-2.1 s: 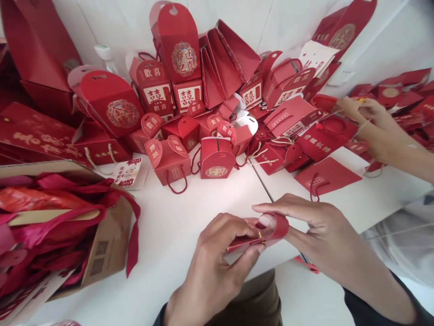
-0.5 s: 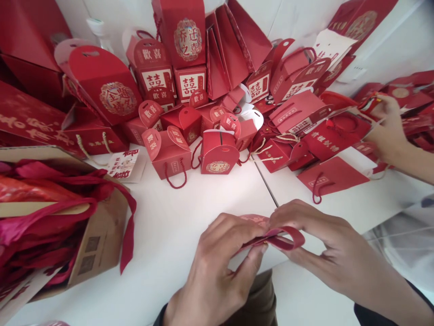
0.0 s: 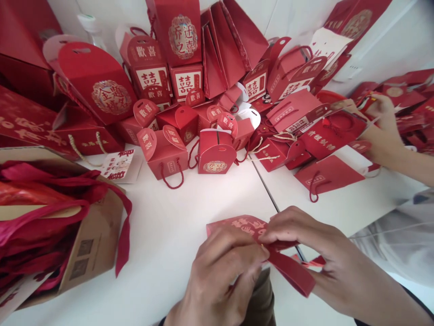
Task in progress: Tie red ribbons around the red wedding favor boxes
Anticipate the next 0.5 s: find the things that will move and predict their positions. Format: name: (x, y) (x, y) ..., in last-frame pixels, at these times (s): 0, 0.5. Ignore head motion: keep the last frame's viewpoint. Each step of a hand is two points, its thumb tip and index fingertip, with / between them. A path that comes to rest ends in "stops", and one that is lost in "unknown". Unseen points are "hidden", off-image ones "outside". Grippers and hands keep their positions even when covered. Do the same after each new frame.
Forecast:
right hand: (271, 258)/(262, 244) (273, 257)/(267, 256)

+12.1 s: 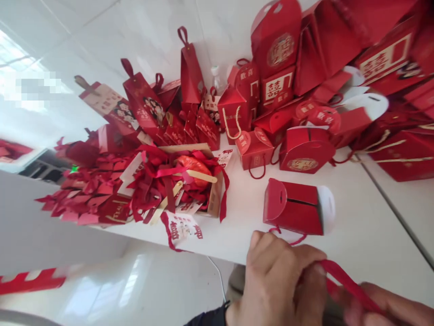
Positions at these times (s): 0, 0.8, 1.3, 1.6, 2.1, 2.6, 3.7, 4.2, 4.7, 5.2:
small red favor box with cord handle: (296, 207) (296, 207) (291, 203) (298, 205) (303, 204) (307, 205) (303, 209) (300, 203) (311, 209) (311, 209)
red satin ribbon: (339, 276) (375, 300) (350, 280) (351, 272) (387, 266) (375, 261) (334, 254) (286, 186) (339, 214) (314, 170)
left hand: (306, 262)/(326, 260) (322, 302)/(330, 301) (282, 202)/(277, 178) (291, 206)/(293, 187) (298, 201)/(309, 196) (300, 194)/(308, 198) (280, 194)/(281, 192) (229, 157)/(222, 153) (282, 189)/(280, 187) (298, 175)/(290, 169)

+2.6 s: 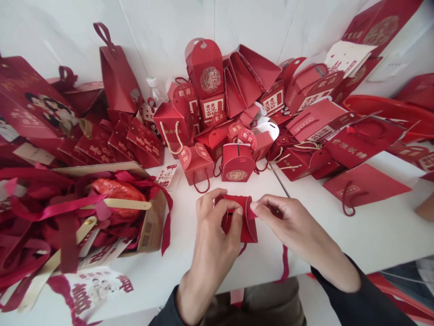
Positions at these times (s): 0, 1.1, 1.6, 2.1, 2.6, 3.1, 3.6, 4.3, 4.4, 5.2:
small red favor box with cord handle: (240, 218) (236, 224) (234, 219) (242, 223) (242, 223) (242, 223) (248, 232) (246, 235) (247, 233) (252, 234)
red satin ribbon: (285, 259) (261, 264) (213, 209) (263, 221) (239, 187) (236, 191) (233, 199) (246, 215) (251, 218) (251, 210)
left hand: (234, 209)/(240, 212) (218, 213)/(220, 210) (151, 186)/(141, 181) (219, 208)/(220, 203) (227, 194)/(222, 187) (242, 195)/(245, 196) (239, 202)/(233, 175) (248, 211)/(242, 211) (241, 209)/(244, 205) (240, 215)/(254, 195)
right hand: (251, 202)/(253, 212) (227, 207)/(227, 216) (248, 227)/(250, 191) (266, 227)/(267, 234) (271, 197)/(270, 189) (255, 192)/(241, 172) (245, 201)/(233, 168) (261, 222)/(253, 230) (262, 203)/(250, 211) (251, 204)/(249, 210)

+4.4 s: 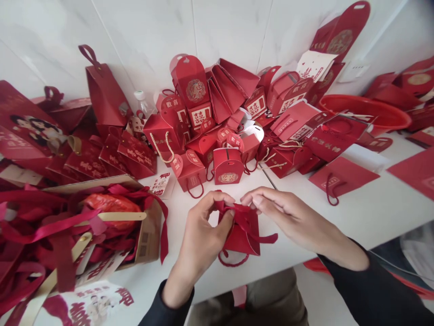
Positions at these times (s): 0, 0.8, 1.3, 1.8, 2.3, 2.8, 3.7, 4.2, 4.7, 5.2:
small red favor box with cord handle: (240, 232) (245, 233) (238, 228) (237, 198) (237, 204) (242, 214) (245, 221) (247, 227) (250, 230) (251, 229)
red satin ribbon: (241, 217) (241, 210) (239, 220) (234, 186) (228, 189) (234, 200) (243, 199) (243, 205) (248, 203) (246, 207)
left hand: (233, 210)/(235, 206) (232, 216)/(241, 196) (212, 229)/(203, 212) (216, 215)/(217, 205) (232, 208)/(227, 195) (241, 224)/(235, 205) (240, 204)/(237, 202) (232, 210)/(235, 214) (248, 206)/(250, 204) (248, 210)/(247, 199)
right hand: (250, 202)/(241, 211) (241, 205)/(239, 210) (274, 206)/(273, 210) (263, 195)/(263, 221) (248, 184)/(248, 194) (251, 189)/(248, 193) (256, 199)/(255, 203) (259, 199)/(259, 207) (255, 203)/(251, 203) (256, 204)/(249, 203)

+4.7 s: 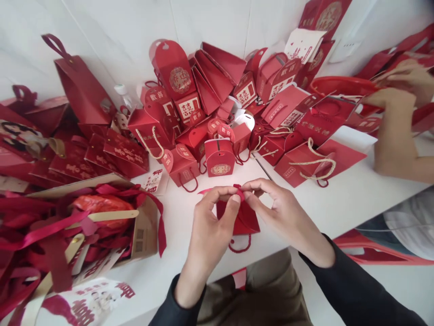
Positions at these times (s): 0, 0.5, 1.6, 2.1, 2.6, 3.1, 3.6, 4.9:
red satin ribbon: (238, 192) (236, 196) (235, 196) (236, 194) (238, 200) (239, 199) (240, 201) (240, 208)
left hand: (237, 195)/(240, 193) (237, 199)/(237, 188) (238, 198)/(247, 200) (242, 192)/(242, 216) (240, 194)/(242, 198) (233, 202)/(241, 202) (234, 206)/(242, 204) (219, 217)/(221, 225)
right hand: (244, 192)/(241, 192) (246, 192)/(238, 192) (239, 194)/(236, 196) (241, 188)/(235, 187) (246, 203)/(239, 198) (244, 200)/(234, 188) (242, 197)/(234, 196) (261, 188)/(261, 191)

